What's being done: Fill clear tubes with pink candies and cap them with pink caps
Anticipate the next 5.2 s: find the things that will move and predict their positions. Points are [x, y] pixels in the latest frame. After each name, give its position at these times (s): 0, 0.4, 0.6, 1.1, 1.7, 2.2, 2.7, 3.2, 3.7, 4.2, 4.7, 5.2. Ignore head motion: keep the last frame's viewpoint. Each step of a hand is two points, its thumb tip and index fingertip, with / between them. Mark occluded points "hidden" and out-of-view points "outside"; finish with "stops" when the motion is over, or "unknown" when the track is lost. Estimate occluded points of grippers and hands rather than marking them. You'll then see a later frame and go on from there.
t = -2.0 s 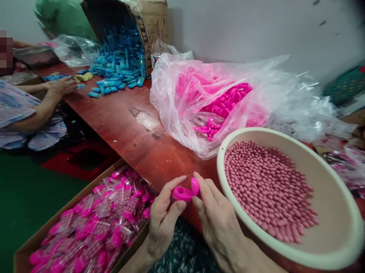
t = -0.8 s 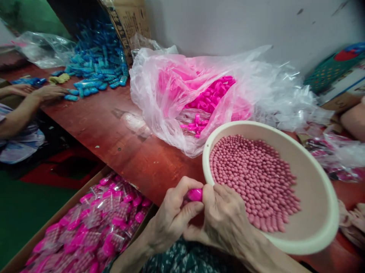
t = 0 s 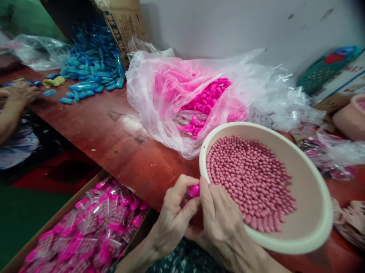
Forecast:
candy-filled clear tube with pink cap: [193, 193] [188, 192] [193, 192] [217, 229] hidden hidden hidden hidden hidden hidden hidden hidden
left hand: [202, 196]/[203, 190] [197, 196]/[195, 188] [202, 202]/[199, 189] [232, 257]/[231, 231] outside/[223, 250] [114, 192]/[110, 187] [127, 180]/[126, 174] [104, 221]/[105, 205] unknown
right hand: [191, 211]/[202, 178] [192, 209]/[193, 177] [191, 211]/[199, 173] [204, 182]/[187, 193] [181, 203]/[175, 227] [180, 205]/[181, 213] [178, 202]/[178, 214] [180, 205]/[176, 212] [200, 224]/[177, 211] [207, 227]/[184, 210] [204, 227]/[182, 208] [204, 228]/[183, 209]

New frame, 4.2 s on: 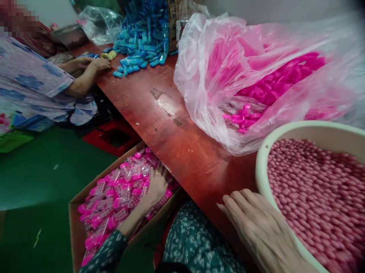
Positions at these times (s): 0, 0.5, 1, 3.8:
cream bowl of pink candies: [321, 196] [321, 196] [321, 196] [312, 211]
left hand: [168, 178]/[167, 170] [147, 199]/[148, 186] [131, 192]/[130, 180] [292, 163]/[279, 157]
right hand: [260, 239]/[229, 210] [253, 237]/[228, 207] [252, 238]/[227, 207] unknown

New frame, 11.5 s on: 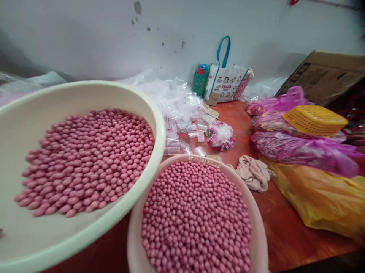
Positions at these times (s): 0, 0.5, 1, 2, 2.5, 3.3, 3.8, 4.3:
cream bowl of pink candies: hidden hidden [230, 86] [240, 111] stops
pink slotted basket of pink candies: hidden [165, 199] [167, 180] stops

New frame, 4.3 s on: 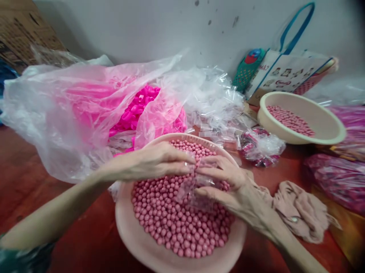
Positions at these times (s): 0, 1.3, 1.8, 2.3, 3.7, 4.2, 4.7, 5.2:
pink slotted basket of pink candies: [181, 203] [185, 213] [179, 203] [166, 201] [168, 206] stops
clear plastic tube: [201, 196] [153, 195] stops
clear plastic tube: [202, 205] [148, 211] stops
clear plastic tube: [206, 180] [181, 217] stops
clear plastic tube: hidden hidden hidden hidden hidden [213, 139] [196, 117] [162, 194]
bunch of clear plastic tubes: hidden hidden hidden hidden hidden hidden [252, 145] [203, 223]

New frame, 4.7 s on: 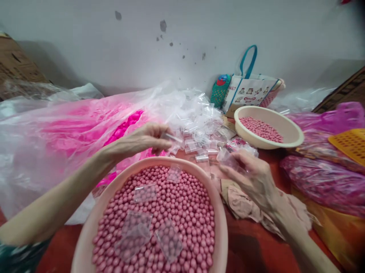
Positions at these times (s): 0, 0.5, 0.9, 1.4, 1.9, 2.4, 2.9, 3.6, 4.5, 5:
clear plastic tube: [174, 174] [174, 174] [169, 173] [186, 185] [178, 184] [168, 188] [168, 187] [168, 189] [140, 164] [138, 171]
clear plastic tube: [145, 193] [145, 193] [144, 193] [144, 194] [144, 195] [144, 196] hidden hidden [140, 188] hidden
clear plastic tube: [173, 140] [145, 222] [145, 222] [145, 222] [145, 222] [145, 222] [145, 222] [145, 222] [145, 222] hidden
bunch of clear plastic tubes: [227, 158] [190, 249] stops
left hand: [175, 147]/[177, 148] [132, 205]/[144, 194] [141, 197]/[143, 194] [116, 202]/[129, 202] [150, 195]/[156, 194] [149, 200]/[152, 198] [160, 180]/[168, 179] [164, 196]/[166, 195] [144, 167]/[142, 158] [139, 175]/[140, 172]
right hand: [218, 167]/[226, 166] [175, 205]/[176, 201] [173, 180]/[173, 167] [193, 193]/[184, 182] [184, 189]/[179, 194] [166, 198]/[173, 195] [165, 199]/[170, 195] [161, 201]/[166, 192] [162, 174]/[157, 172] [125, 212]/[134, 200]

